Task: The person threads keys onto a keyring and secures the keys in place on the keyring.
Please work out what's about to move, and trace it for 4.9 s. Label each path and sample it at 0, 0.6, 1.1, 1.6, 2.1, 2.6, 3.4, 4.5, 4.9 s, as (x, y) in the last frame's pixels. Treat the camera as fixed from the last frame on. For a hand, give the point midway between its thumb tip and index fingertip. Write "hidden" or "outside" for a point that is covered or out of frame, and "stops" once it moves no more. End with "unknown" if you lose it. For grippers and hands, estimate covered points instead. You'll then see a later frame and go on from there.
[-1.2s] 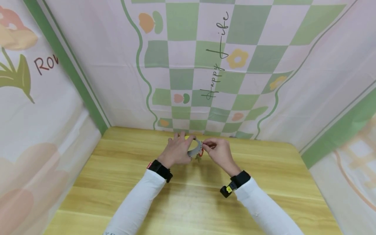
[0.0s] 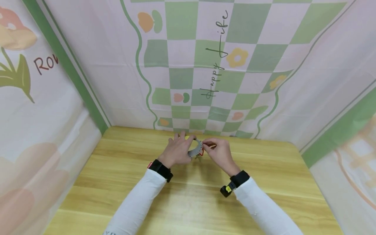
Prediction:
key with blue tag: hidden hidden hidden hidden hidden (221, 159) (221, 159) (221, 154) (219, 151)
right hand: (210, 144) (211, 144) (210, 146) (210, 146) (212, 145) (227, 147) (236, 154) (230, 146) (227, 143)

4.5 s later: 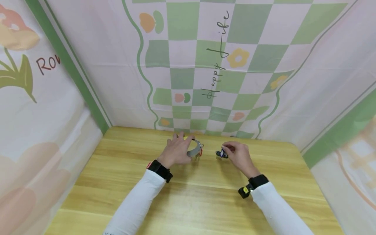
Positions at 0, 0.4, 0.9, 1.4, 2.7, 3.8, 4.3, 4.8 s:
key with blue tag: (222, 154) (220, 151) (213, 152) (215, 151) (205, 157) stops
right hand: (231, 146) (228, 143) (224, 144) (226, 143) (215, 150) (211, 151) (212, 150) (213, 148)

